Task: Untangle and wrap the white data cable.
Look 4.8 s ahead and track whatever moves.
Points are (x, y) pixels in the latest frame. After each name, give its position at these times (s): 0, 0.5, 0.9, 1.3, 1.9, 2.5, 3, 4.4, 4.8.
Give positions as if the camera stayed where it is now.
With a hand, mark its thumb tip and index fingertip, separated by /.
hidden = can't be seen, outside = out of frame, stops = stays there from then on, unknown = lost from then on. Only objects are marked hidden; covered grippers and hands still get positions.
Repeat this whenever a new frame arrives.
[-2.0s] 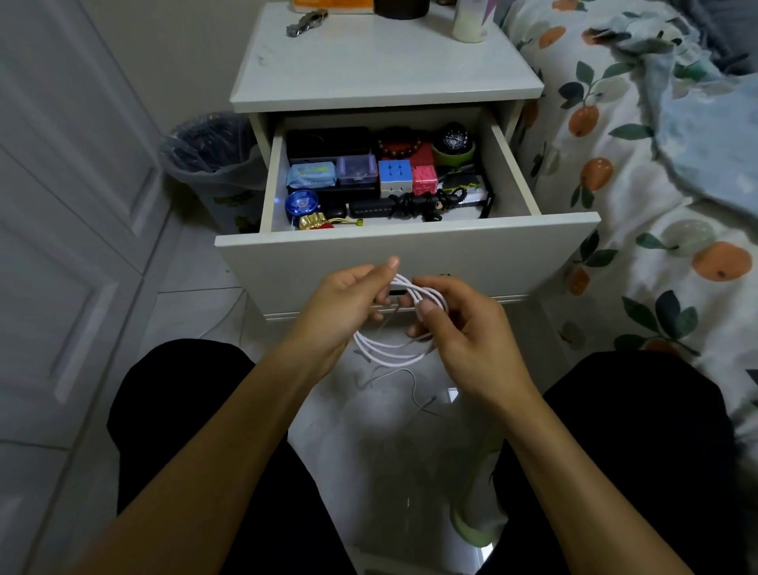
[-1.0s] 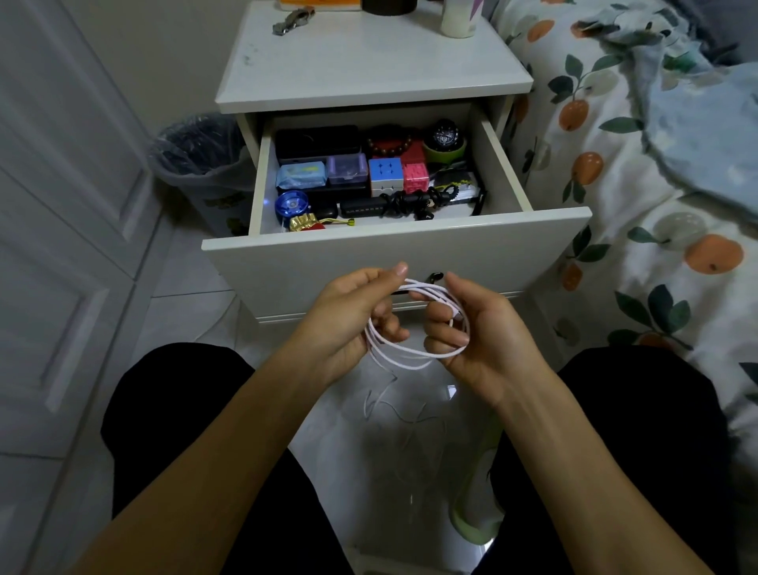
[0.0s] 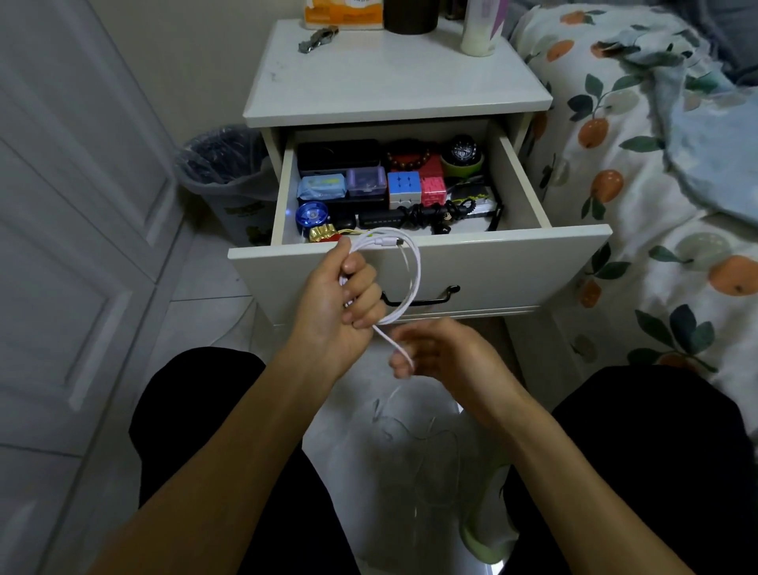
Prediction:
white data cable: (385, 275) (371, 318) (394, 346) (409, 365) (430, 369) (429, 348) (426, 355) (377, 288) (396, 312)
left hand: (349, 240)/(352, 273) (350, 269)/(343, 299) (387, 295)/(372, 328) (417, 310)/(406, 354) (433, 308)/(433, 351) (426, 290)/(428, 318) (429, 309)/(427, 340) (343, 246)/(349, 285) (377, 268)/(382, 296)
right hand: (412, 324)/(388, 339) (491, 312)/(500, 318) (458, 302)/(446, 293) (436, 319)/(414, 309) (449, 313)/(439, 313) (460, 303)/(445, 330) (456, 312)/(436, 332) (404, 366)/(393, 371) (455, 328)/(445, 326)

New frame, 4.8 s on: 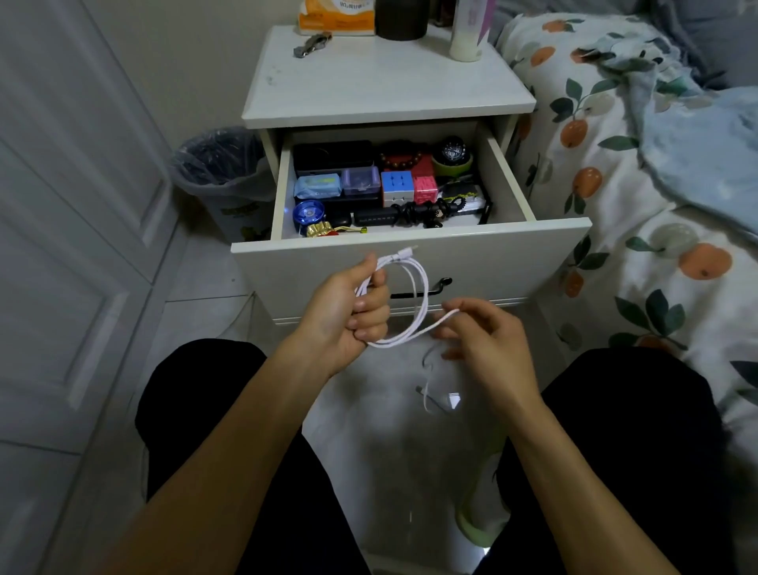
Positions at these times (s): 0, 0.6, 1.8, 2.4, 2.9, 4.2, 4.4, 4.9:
white data cable: (393, 300) (419, 339) (438, 350) (381, 285) (379, 287) (411, 354) (420, 349) (427, 353)
left hand: (375, 259)/(381, 285) (410, 286)/(408, 325) (430, 300)/(425, 331) (348, 249)/(355, 274) (347, 250)/(356, 276) (411, 290)/(406, 329) (412, 284)/(411, 324) (426, 290)/(430, 333)
right hand: (449, 315)/(439, 313) (443, 312)/(438, 295) (454, 296)/(445, 322) (385, 374)/(373, 368) (401, 343)/(390, 354) (434, 318)/(413, 322) (438, 310)/(419, 312) (447, 308)/(432, 326)

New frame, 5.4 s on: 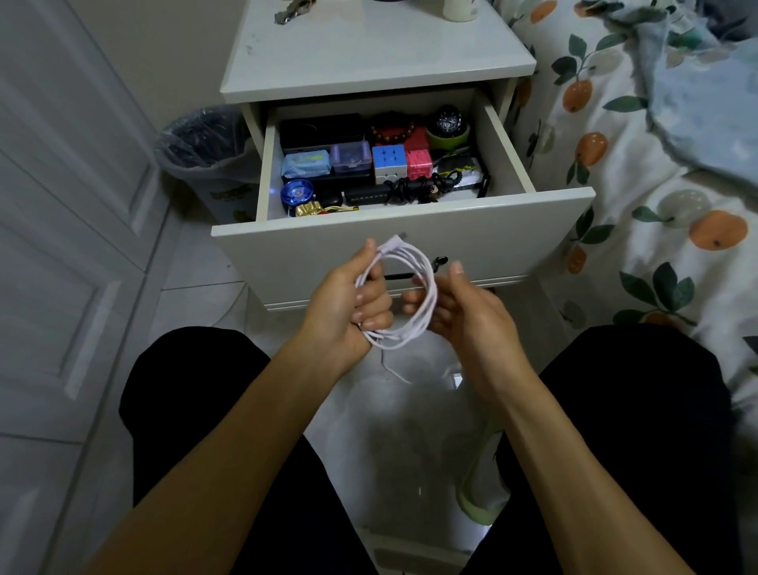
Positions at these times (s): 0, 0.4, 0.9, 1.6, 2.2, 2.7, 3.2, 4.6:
white data cable: (397, 294) (364, 270) (366, 271) (398, 309) (411, 325) (418, 325) (405, 330) (400, 328)
left hand: (372, 243)/(377, 275) (319, 232)/(339, 258) (322, 233)/(342, 260) (382, 256)/(382, 288) (403, 263)/(403, 302) (408, 270)/(425, 305) (402, 265)/(398, 303) (404, 265)/(394, 306)
right hand: (443, 267)/(407, 283) (368, 372)/(355, 365) (363, 356)/(358, 362) (444, 300)/(450, 272) (435, 293)/(415, 277) (441, 290)/(423, 277) (433, 274)/(434, 307) (429, 313)/(423, 270)

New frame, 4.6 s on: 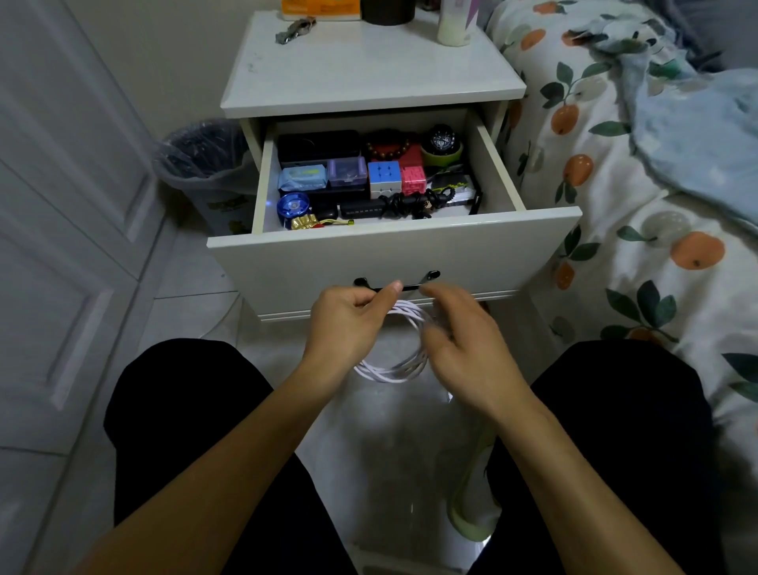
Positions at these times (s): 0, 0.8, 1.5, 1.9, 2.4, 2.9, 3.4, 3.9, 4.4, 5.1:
white data cable: (392, 341) (400, 339) (405, 328) (386, 340) (397, 344) (390, 183) (421, 185) (424, 164) (415, 157) (399, 146)
black velcro cable tie: (476, 204) (476, 204) (476, 204) (476, 204) (476, 204) (476, 204) hidden hidden hidden (476, 155)
left hand: (397, 280)/(386, 319) (403, 292)/(399, 312) (386, 323)/(401, 302) (406, 351)/(373, 372) (412, 328)/(381, 363) (388, 178)/(388, 197) (413, 183)/(416, 192) (412, 167)/(402, 188) (400, 159)/(395, 185) (380, 153)/(398, 167)
right hand: (421, 327)/(415, 285) (401, 331)/(397, 312) (397, 342)/(406, 347) (382, 355)/(398, 335) (395, 351)/(416, 336) (392, 182)/(407, 203) (428, 153)/(438, 191) (472, 202)/(462, 201) (454, 162)/(451, 166) (454, 164)/(450, 142)

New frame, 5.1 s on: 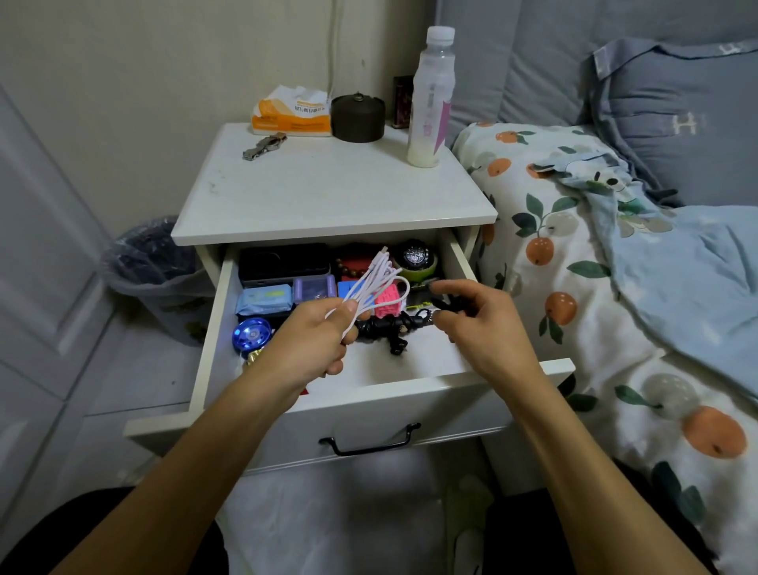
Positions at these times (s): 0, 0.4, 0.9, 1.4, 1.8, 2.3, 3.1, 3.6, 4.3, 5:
white data cable: (370, 292) (366, 294) (368, 286) (371, 291) (369, 284) (402, 346) (390, 337) (406, 346) (375, 321) (352, 314)
black velcro cable tie: (455, 305) (447, 302) (439, 306) (408, 319) (426, 353) (427, 383) (389, 347) (401, 353) (378, 343) (372, 334)
left hand: (349, 299)/(369, 314) (346, 302)/(367, 317) (348, 300)/(371, 312) (355, 304)/(376, 318) (351, 297)/(372, 310) (382, 341)/(397, 355) (372, 332)/(386, 314) (383, 341)/(400, 299) (346, 335)/(369, 329) (341, 331)/(356, 334)
right hand: (432, 311)/(426, 288) (424, 304)/(402, 298) (413, 293)/(411, 320) (408, 331)/(400, 306) (399, 306)/(400, 304) (400, 322)/(389, 327) (397, 307)/(381, 320) (404, 325)/(390, 326) (406, 348)/(391, 289) (374, 339)/(367, 317)

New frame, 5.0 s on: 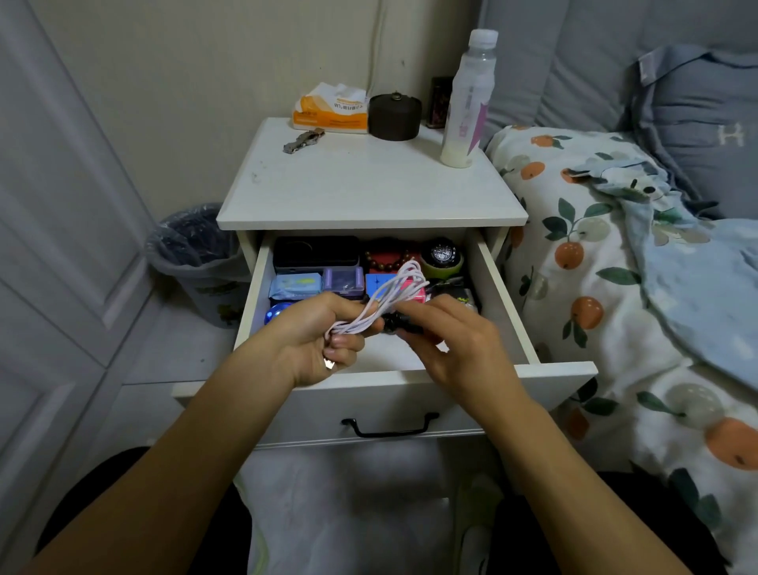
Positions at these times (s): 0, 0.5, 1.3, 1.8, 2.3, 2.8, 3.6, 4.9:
white data cable: (381, 302) (392, 311) (374, 304) (384, 317) (408, 336) (397, 348) (375, 361) (413, 339)
black velcro cable tie: (400, 322) (382, 316) (398, 332) (376, 315) (410, 329) (396, 340) (387, 348) (401, 328)
left hand: (370, 318)/(385, 321) (372, 317)/(384, 322) (364, 315)/(376, 320) (378, 316)/(387, 323) (400, 328)/(418, 335) (397, 316)/(400, 333) (394, 317)/(393, 312) (402, 304)/(407, 292)
right hand: (402, 327)/(397, 305) (408, 319)/(405, 315) (398, 336)/(398, 318) (393, 330)/(383, 321) (410, 335)/(410, 326) (392, 352)/(402, 340) (384, 348)/(388, 348) (404, 330)/(397, 330)

